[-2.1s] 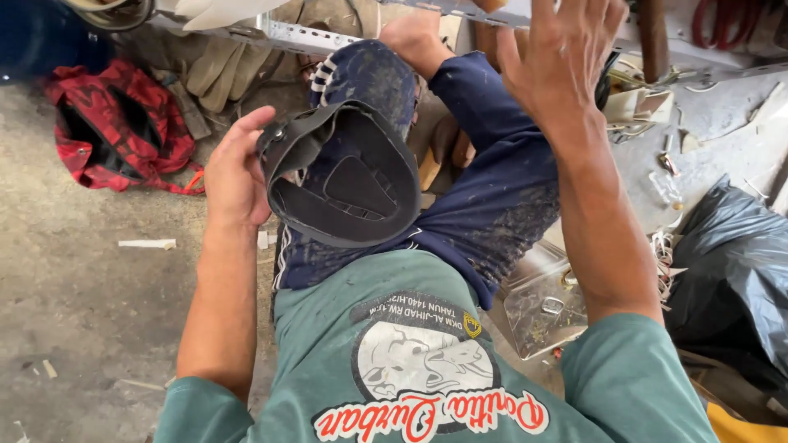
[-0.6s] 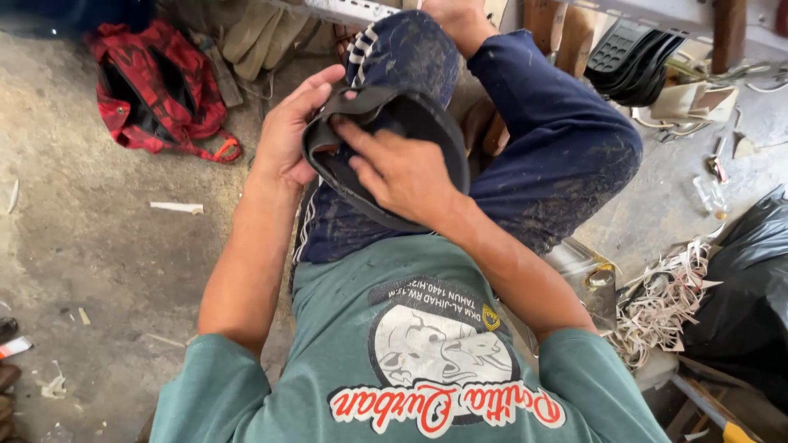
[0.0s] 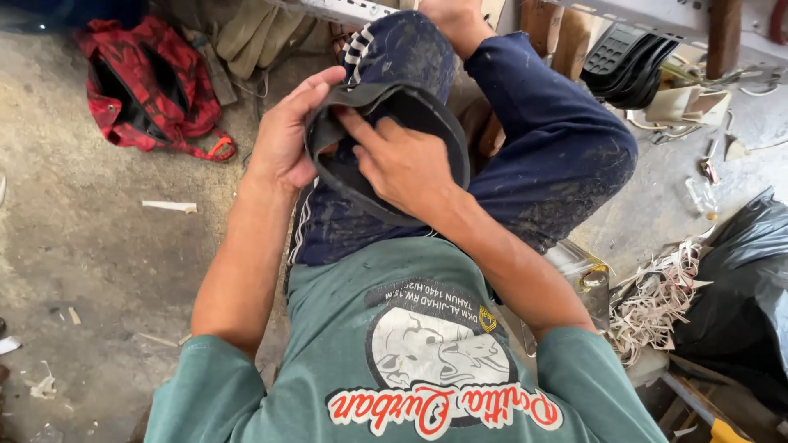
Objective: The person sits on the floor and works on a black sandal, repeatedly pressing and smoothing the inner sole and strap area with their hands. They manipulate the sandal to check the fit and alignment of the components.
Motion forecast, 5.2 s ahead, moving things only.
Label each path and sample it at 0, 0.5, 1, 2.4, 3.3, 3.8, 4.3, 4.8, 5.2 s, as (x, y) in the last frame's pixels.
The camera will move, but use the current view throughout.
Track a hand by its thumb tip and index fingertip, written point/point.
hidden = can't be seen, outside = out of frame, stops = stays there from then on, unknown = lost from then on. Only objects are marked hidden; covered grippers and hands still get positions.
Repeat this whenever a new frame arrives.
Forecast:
black padded sandal upper: (387, 153) (388, 153) (396, 150) (394, 146) (384, 121) (395, 129) (405, 123) (411, 136) (399, 134)
left hand: (325, 90)/(341, 73) (327, 82)/(347, 66) (340, 75)/(355, 57) (350, 75)/(367, 57) (283, 93)/(349, 93) (356, 217)/(360, 170) (373, 216)/(381, 191) (384, 218)/(398, 214) (384, 211)/(388, 228)
right hand: (361, 148)/(345, 110) (532, 28)/outside unknown

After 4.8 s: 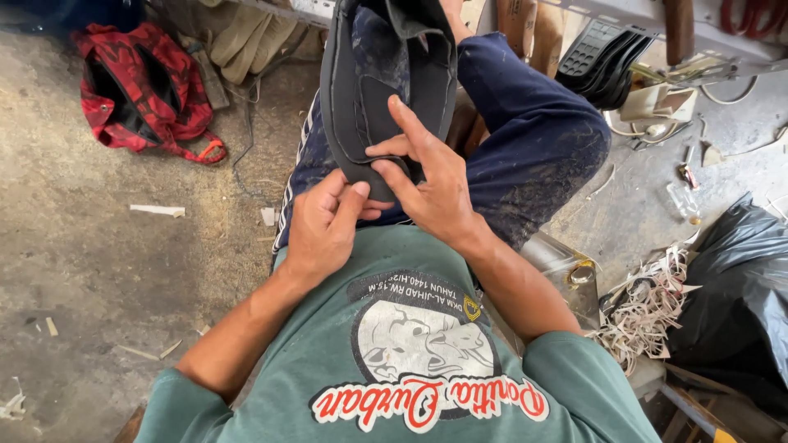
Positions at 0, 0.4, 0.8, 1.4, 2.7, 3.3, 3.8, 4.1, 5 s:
black padded sandal upper: (387, 96) (376, 99) (367, 95) (366, 89) (393, 154) (332, 100) (320, 83) (324, 80) (355, 169)
left hand: (363, 181)/(378, 179) (364, 176)/(369, 196) (363, 182)/(365, 200) (356, 180)/(376, 184) (395, 123)/(411, 125) (337, 87)/(340, 81) (355, 68)/(333, 66) (350, 58)/(349, 67) (407, 153)/(409, 150)
right hand: (372, 166)/(396, 99) (383, 157)/(419, 89) (375, 143)/(411, 72) (379, 150)/(414, 76) (415, 219)/(414, 167) (370, 102)/(411, 38) (363, 89)/(374, 16) outside (468, 104)/(451, 71)

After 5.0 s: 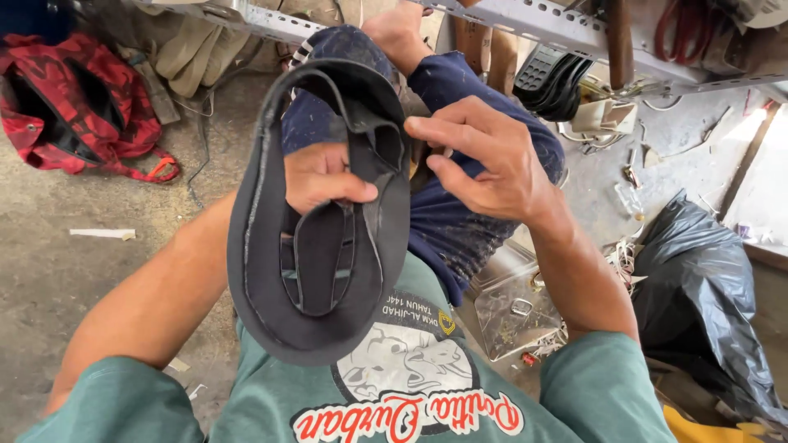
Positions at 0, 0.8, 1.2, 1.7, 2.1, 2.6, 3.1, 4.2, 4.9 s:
black padded sandal upper: (320, 209) (307, 241) (305, 227) (274, 172) (269, 159) (315, 213) (304, 271) (269, 188) (299, 199)
left hand: (373, 190)/(374, 188) (374, 217)/(371, 213) (359, 201)/(359, 199) (317, 142)/(325, 144) (313, 131)/(318, 132) (361, 183)/(379, 165) (346, 225)/(362, 205) (309, 147)/(302, 157) (354, 161)/(358, 165)
right hand: (431, 149)/(413, 120) (422, 225)/(402, 191) (409, 208)/(387, 193) (473, 27)/outside outside (410, 234)/(380, 170) (432, 304)/(388, 260) (469, 6)/outside (408, 229)/(383, 157)

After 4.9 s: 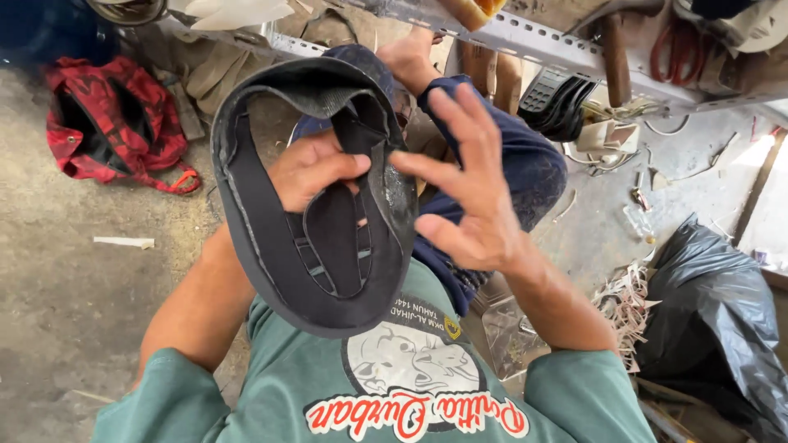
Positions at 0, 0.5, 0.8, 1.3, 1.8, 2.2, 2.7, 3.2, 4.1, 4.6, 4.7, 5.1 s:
black padded sandal upper: (316, 194) (300, 203) (287, 197) (277, 179) (294, 151) (280, 137) (288, 125) (296, 113) (302, 117) (289, 100) (299, 110) (298, 118)
left hand: (367, 161)/(371, 165) (346, 167)/(361, 158) (339, 191)/(341, 164) (312, 137)/(324, 130) (344, 153)/(345, 157) (318, 134)/(317, 146) (327, 121)/(306, 113) (330, 109)/(325, 75) (343, 125)/(299, 109) (337, 111)/(354, 86) (343, 117)/(347, 104) (341, 118)/(336, 100)
right hand: (416, 215)/(395, 152) (406, 273)/(373, 222) (416, 273)/(375, 220) (417, 227)/(415, 167) (380, 163)/(446, 93) (346, 146)/(364, 89) (452, 52)/(462, 36) (489, 29)/outside (377, 151)/(362, 117) (373, 177)/(354, 143) (379, 169)/(361, 135) (371, 159)/(352, 132)

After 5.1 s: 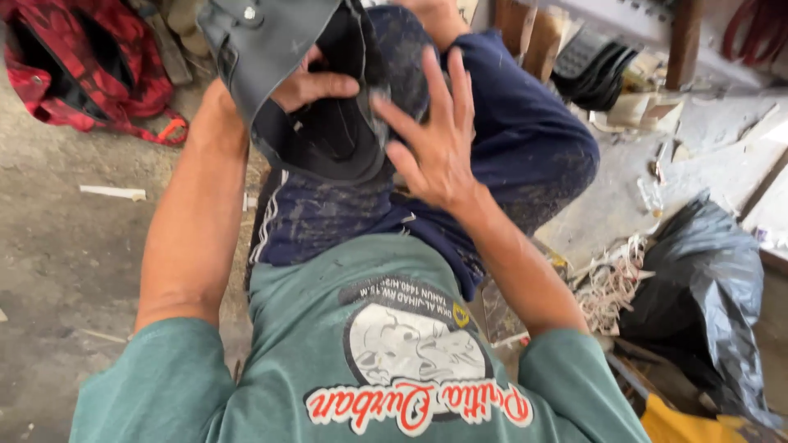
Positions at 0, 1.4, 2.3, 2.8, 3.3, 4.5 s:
black padded sandal upper: (302, 84) (307, 136) (306, 146) (312, 118) (303, 106) (283, 91)
left hand: (352, 88)/(347, 62) (334, 102)/(341, 80) (324, 109)/(317, 100) (351, 83)/(340, 61) (340, 78)/(288, 73) (335, 83)/(279, 59)
right hand: (389, 152)/(368, 113) (414, 130)/(493, 65) (359, 118)/(404, 67) (414, 126)/(451, 51) outside (395, 111)/(370, 68)

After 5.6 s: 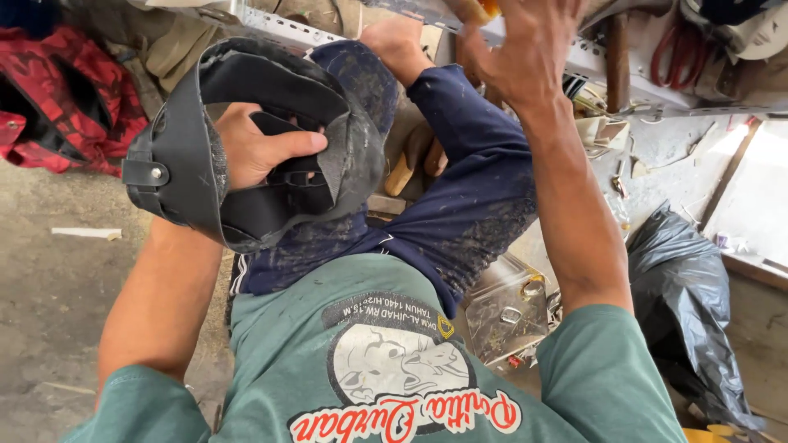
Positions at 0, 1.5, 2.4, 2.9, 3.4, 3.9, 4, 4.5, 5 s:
black padded sandal upper: (256, 145) (291, 235) (249, 144) (291, 162) (304, 187) (306, 189) (302, 190) (305, 189) (263, 150)
left hand: (322, 139)/(323, 117) (366, 183)/(346, 186) (281, 95)/(274, 85) (332, 121)/(343, 120) (355, 175)/(325, 137) (363, 201)/(363, 161) (361, 202)/(363, 163) (349, 192)/(353, 169) (310, 153)/(300, 118)

